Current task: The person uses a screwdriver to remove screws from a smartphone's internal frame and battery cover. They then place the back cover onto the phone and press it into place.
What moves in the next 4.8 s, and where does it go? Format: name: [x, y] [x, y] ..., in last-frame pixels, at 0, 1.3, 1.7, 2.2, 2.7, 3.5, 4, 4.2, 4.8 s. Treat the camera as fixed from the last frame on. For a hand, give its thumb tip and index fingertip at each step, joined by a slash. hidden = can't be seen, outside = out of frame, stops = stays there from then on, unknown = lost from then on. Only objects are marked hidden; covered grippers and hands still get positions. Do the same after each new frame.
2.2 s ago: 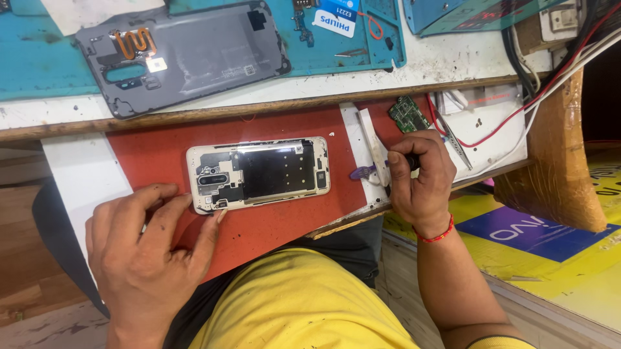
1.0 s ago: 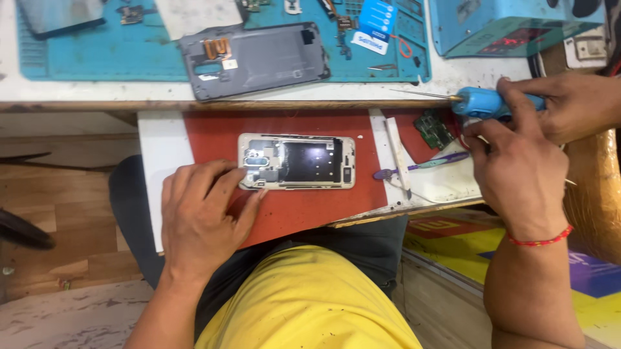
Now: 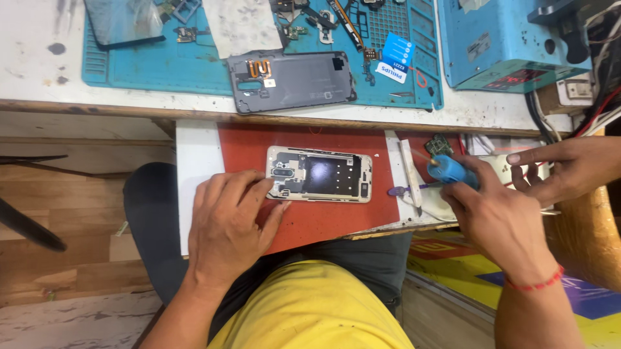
yellow and black screwdriver: [545, 212] hidden hidden hidden hidden hidden hidden hidden [343, 208]
left hand: [285, 207]/[270, 181] [269, 213]/[262, 194] [272, 218]/[263, 196] [280, 214]/[266, 197] [286, 209]/[266, 197] stops
right hand: [452, 202]/[450, 193] [303, 233]/[299, 226] [307, 210]/[301, 200] [338, 162]/[339, 157] [333, 176]/[336, 169] [295, 166]/[294, 158] [302, 168]/[288, 158] [300, 167]/[288, 156] [324, 214]/[350, 197]

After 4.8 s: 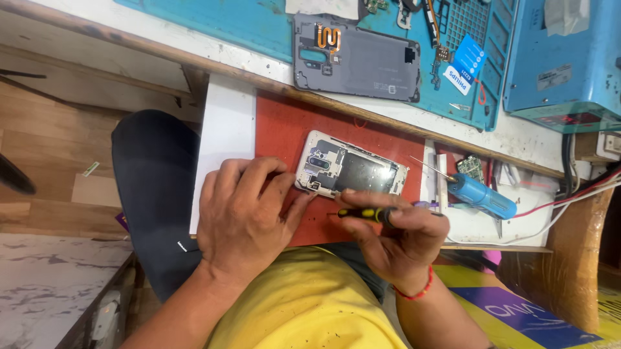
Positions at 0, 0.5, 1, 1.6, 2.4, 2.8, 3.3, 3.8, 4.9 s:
opened white smartphone body: [351, 170] [351, 170] [351, 170] [351, 170] [351, 170] [351, 170] [351, 170] [351, 170] [357, 153]
yellow and black screwdriver: [374, 214] [383, 160] [383, 158] [371, 150] [335, 145] [354, 147] [378, 149] [402, 150] [402, 150]
left hand: [306, 201]/[291, 178] [306, 200]/[290, 181] [308, 199]/[291, 180] [308, 199]/[288, 180] [307, 198]/[292, 178] [309, 198]/[292, 177] [306, 197]/[289, 178] [315, 204]/[337, 138] [348, 141]/[337, 133]
right hand: [352, 217]/[394, 210] [366, 160]/[422, 163] [363, 159]/[416, 165] [337, 150]/[374, 131] [343, 149]/[353, 118] [343, 145]/[351, 121] [341, 141]/[352, 119] [394, 220]/[398, 192] [386, 195]/[374, 165]

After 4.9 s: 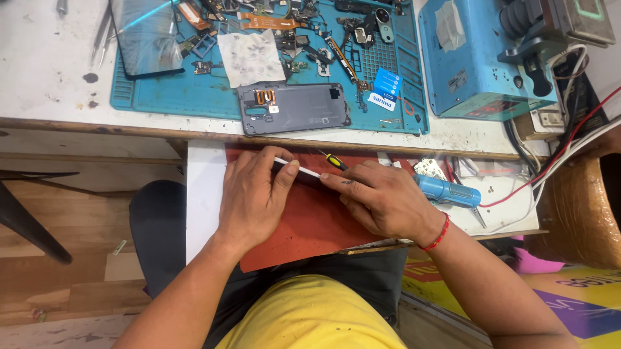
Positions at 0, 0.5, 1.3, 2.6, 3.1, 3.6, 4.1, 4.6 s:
opened white smartphone body: [315, 174] [325, 177] [321, 174] [321, 178] [327, 194] stops
blue rotary tool with metal rod: [446, 191] [446, 191] [446, 191] [446, 191] [446, 191] [446, 191] [438, 191] [430, 194]
yellow and black screwdriver: [336, 162] [336, 162] [336, 162] [336, 162] [337, 179] [466, 205] [455, 212] [455, 212]
left hand: [295, 164]/[291, 162] [285, 157]/[289, 150] [273, 149]/[283, 146] [274, 171]/[278, 151] [237, 202]/[251, 173] [257, 198]/[255, 187] [266, 170]/[258, 167] [271, 130]/[259, 77]
right hand: [344, 201]/[322, 178] [346, 213]/[344, 164] [340, 213]/[330, 168] [349, 199]/[341, 172] [346, 212]/[342, 205] [464, 226]/[468, 203] [448, 225]/[443, 207] [439, 204]/[432, 175]

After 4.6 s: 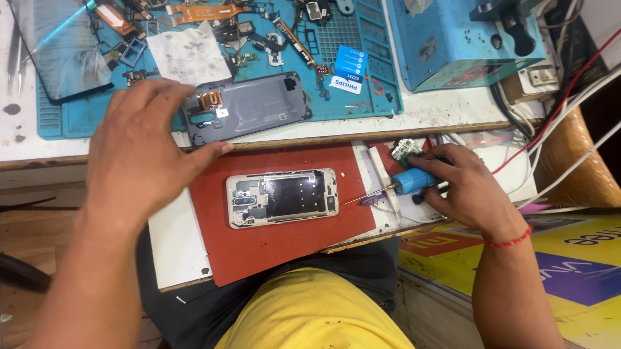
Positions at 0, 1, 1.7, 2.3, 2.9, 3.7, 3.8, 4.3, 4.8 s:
grey phone back cover: [246, 109] [278, 192] [186, 202] [204, 193] [198, 195] [162, 219] [167, 222] [182, 224] [213, 229]
blue rotary tool with metal rod: [417, 179] [358, 207] [357, 237] [335, 254] [351, 249] [341, 265] [339, 276] [346, 275] [351, 274]
left hand: [218, 148]/[189, 92] [262, 253]/[221, 181] [197, 237]/[205, 160] [195, 228]/[239, 159] [186, 223]/[224, 156] [85, 233]/[151, 160] [92, 235]/[155, 164] [117, 230]/[182, 171] [166, 210]/[223, 179]
right hand: [427, 192]/[414, 162] [339, 188]/[348, 188] [349, 254]/[340, 219] [326, 274]/[319, 234] [342, 269]/[335, 232] [330, 281]/[328, 244] [328, 295]/[324, 257] [338, 292]/[333, 252] [345, 293]/[336, 254]

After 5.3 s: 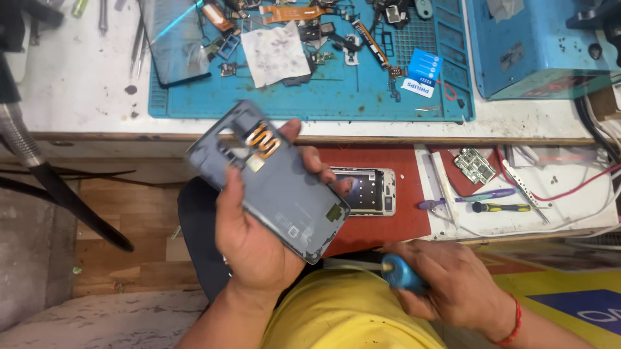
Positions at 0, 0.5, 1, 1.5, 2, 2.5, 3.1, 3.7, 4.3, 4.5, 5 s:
grey phone back cover: [269, 182] [269, 182] [279, 182] [259, 180] [253, 180] [281, 189] [274, 188] [313, 216] [321, 219] stops
blue rotary tool with metal rod: [403, 273] [391, 255] [395, 255] [378, 269] [381, 259] [358, 264] [358, 266] [367, 237] [371, 224] stops
left hand: [226, 167]/[296, 126] [224, 161]/[286, 130] [238, 158]/[298, 133] [170, 204]/[265, 122] [163, 198]/[259, 125] [202, 208]/[298, 128] [188, 212]/[287, 129] [275, 219]/[297, 161] [289, 229]/[332, 185] [290, 228]/[331, 182] [288, 229]/[322, 186]
right hand: [397, 289]/[389, 248] [389, 271]/[384, 231] [390, 271]/[386, 228] [370, 286]/[365, 249] [374, 273]/[372, 239] [348, 280]/[347, 242] [351, 282]/[346, 246] [353, 253]/[359, 211] [355, 235]/[362, 199] stops

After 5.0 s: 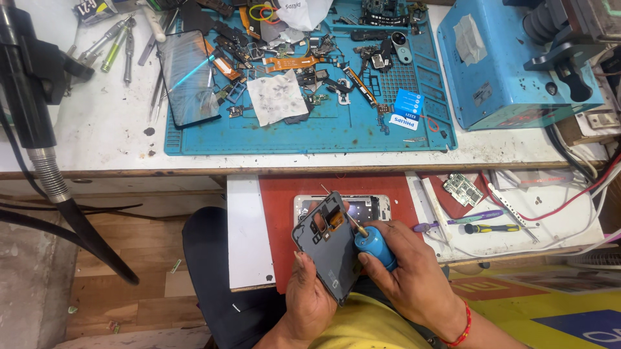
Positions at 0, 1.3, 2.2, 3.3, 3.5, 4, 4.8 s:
opened white smartphone body: [353, 210] [353, 210] [353, 210] [354, 219] [349, 227] [342, 229] [345, 242]
grey phone back cover: [328, 247] [358, 288] [298, 130] [314, 146] stops
blue rotary tool with metal rod: [376, 247] [414, 254] [493, 249] [443, 264] [432, 261] [422, 260] [414, 285]
left hand: [297, 252]/[327, 212] [354, 259]/[352, 280] [282, 142]/[288, 131] [335, 242]/[323, 211] [338, 241]/[330, 236] [337, 248]/[334, 231] [340, 258]/[338, 243]
right hand: [363, 258]/[366, 228] [387, 237]/[402, 237] [483, 256]/[493, 233] [432, 268]/[438, 242] [422, 266]/[430, 239] [411, 267]/[421, 235] [404, 295]/[412, 257]

